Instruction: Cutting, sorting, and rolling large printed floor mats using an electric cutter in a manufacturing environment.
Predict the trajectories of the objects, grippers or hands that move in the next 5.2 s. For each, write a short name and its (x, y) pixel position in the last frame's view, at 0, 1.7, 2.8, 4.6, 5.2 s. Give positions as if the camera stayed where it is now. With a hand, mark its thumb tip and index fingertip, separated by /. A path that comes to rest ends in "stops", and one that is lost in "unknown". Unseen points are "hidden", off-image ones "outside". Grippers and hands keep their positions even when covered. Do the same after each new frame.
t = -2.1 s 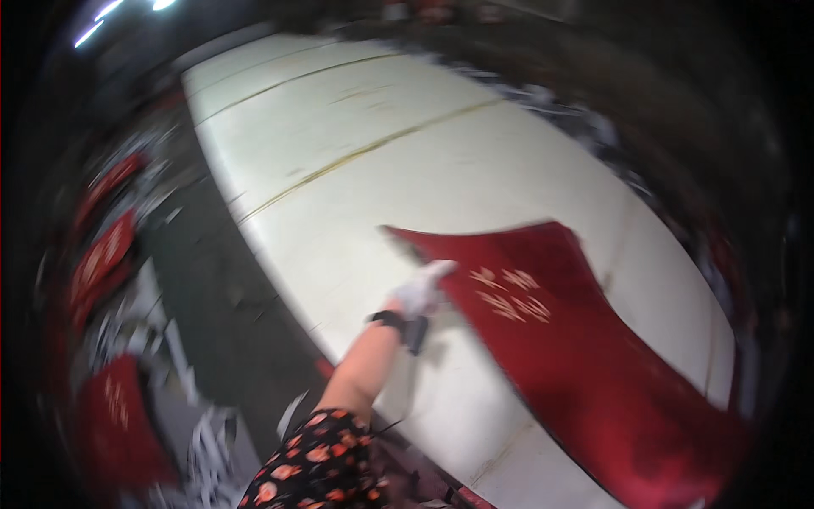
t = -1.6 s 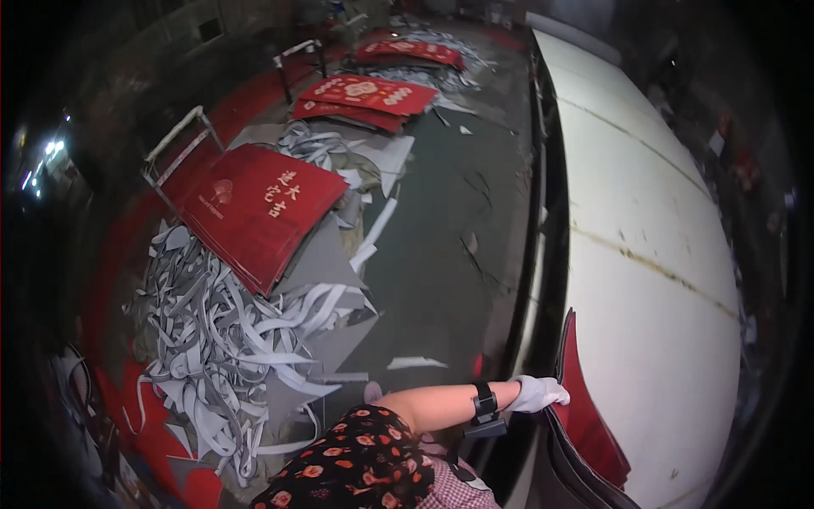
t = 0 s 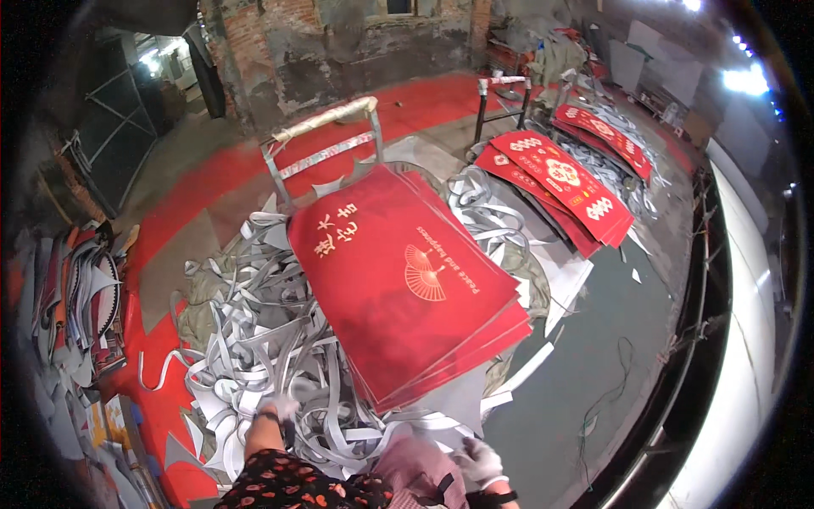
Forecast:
gray-backed roll of red printed mats: hidden hidden hidden (758, 282) (749, 251)
left hand: (296, 408)/(290, 409) outside outside (657, 233)/(651, 231) (690, 194)/(687, 195)

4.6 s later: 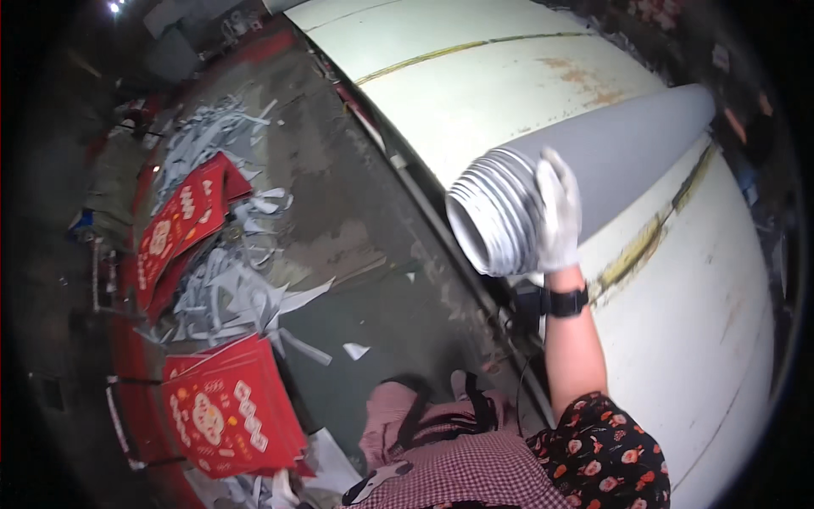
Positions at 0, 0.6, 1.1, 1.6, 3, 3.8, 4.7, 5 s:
gray-backed roll of red printed mats: (598, 165) (484, 50) (399, 8) outside outside outside outside (375, 5)
left hand: (296, 477)/(291, 472) (248, 186)/(252, 185) (230, 191)/(230, 191) (226, 129)/(227, 128) (283, 11)/(285, 11) (318, 13)/(322, 14) outside (336, 37)/(349, 29)
right hand: (541, 172)/(540, 159) (436, 66)/(447, 62) (341, 25)/(347, 16) (320, 25)/(330, 17) (298, 6)/(303, 4) (318, 10)/(322, 12) (229, 73)/(230, 78) (213, 100)/(207, 108)

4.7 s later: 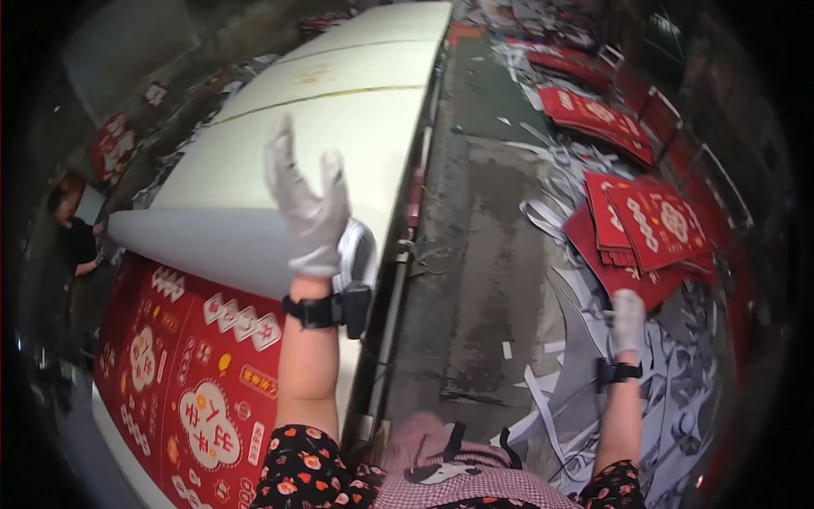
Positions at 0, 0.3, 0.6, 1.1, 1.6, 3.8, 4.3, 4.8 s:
gray-backed roll of red printed mats: (223, 248) (273, 191) (290, 162) (359, 64) stops
left hand: (331, 170)/(279, 136) (360, 229)/(332, 221) (387, 209)/(362, 208) (388, 130)/(367, 121) (402, 127)/(384, 114) (435, 45)/(425, 45) (426, 43)/(422, 46) (424, 31)/(417, 29)
right hand: (611, 301)/(608, 301) (645, 373)/(654, 374) (591, 355)/(594, 364) (589, 257)/(593, 270) (570, 195)/(572, 203) (515, 65)/(518, 67) (471, 34)/(471, 37) (441, 38)/(440, 39)

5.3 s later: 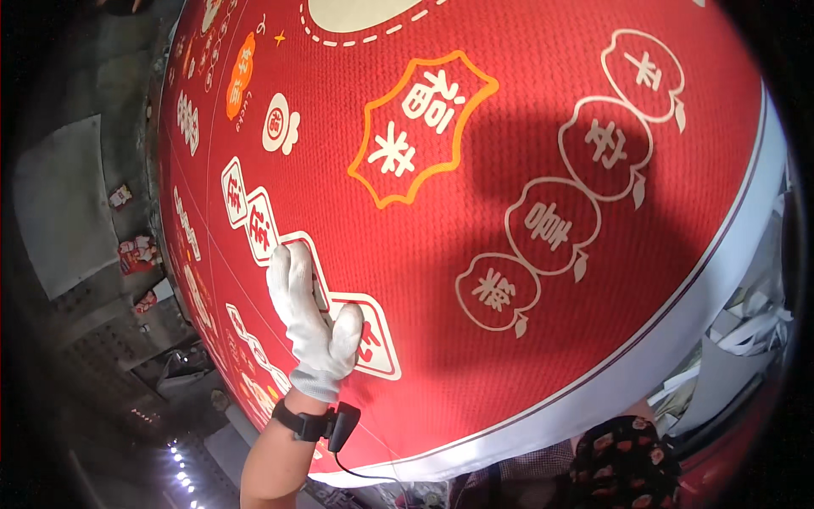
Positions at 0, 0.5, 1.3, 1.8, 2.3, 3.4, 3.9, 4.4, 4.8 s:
left hand: (350, 305)/(301, 251) (348, 272)/(318, 234) (524, 69)/(505, 80) unknown
right hand: (507, 269)/(511, 259) (627, 378)/(591, 373) unknown

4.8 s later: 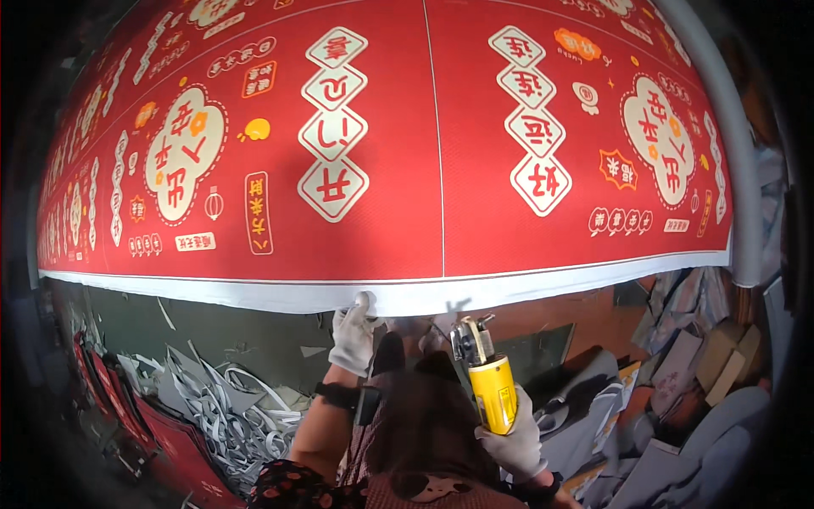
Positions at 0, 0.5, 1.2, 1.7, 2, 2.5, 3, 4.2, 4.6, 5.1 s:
yellow electric cutter: (490, 384) (477, 372) (473, 328) (472, 275) (473, 265) (468, 191) (465, 106) outside outside outside
left hand: (361, 291)/(365, 291) (363, 299)/(369, 304) (361, 306)/(366, 307) (262, 382)/(267, 376) unknown
right hand: (480, 430)/(517, 388) (461, 416)/(501, 375) (447, 370)/(495, 330) (449, 323)/(496, 279) (450, 314)/(495, 272) (444, 238)/(496, 199) (446, 148)/(494, 120) outside outside outside

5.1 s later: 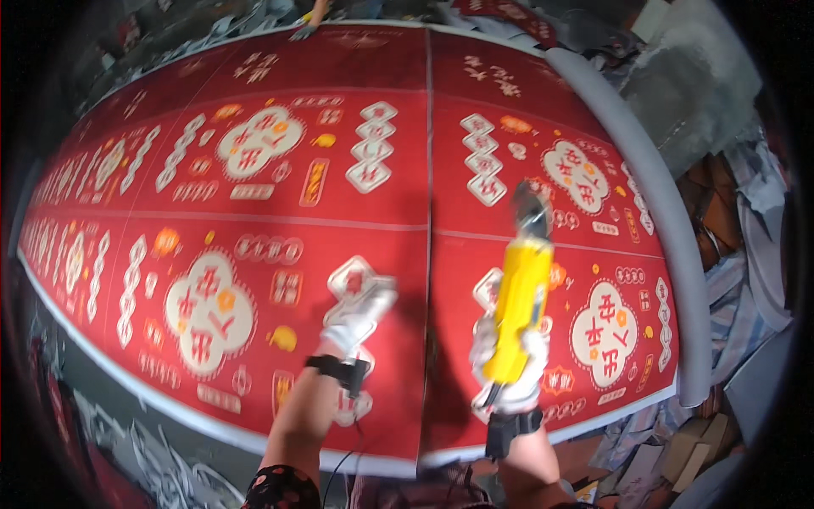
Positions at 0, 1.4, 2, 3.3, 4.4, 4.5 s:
yellow electric cutter: (521, 293) (539, 210) (475, 213) (437, 213) (318, 210) (313, 210)
left hand: (392, 306)/(399, 301) (178, 355)/(182, 341) (318, 299)/(293, 293) (321, 299)/(297, 293) (335, 296)/(322, 287) (338, 297)/(325, 287)
right hand: (534, 336)/(496, 303) (550, 261)/(543, 209) (511, 222)/(489, 196) (467, 222)/(445, 197) (344, 219)/(329, 194) (339, 219)/(324, 194)

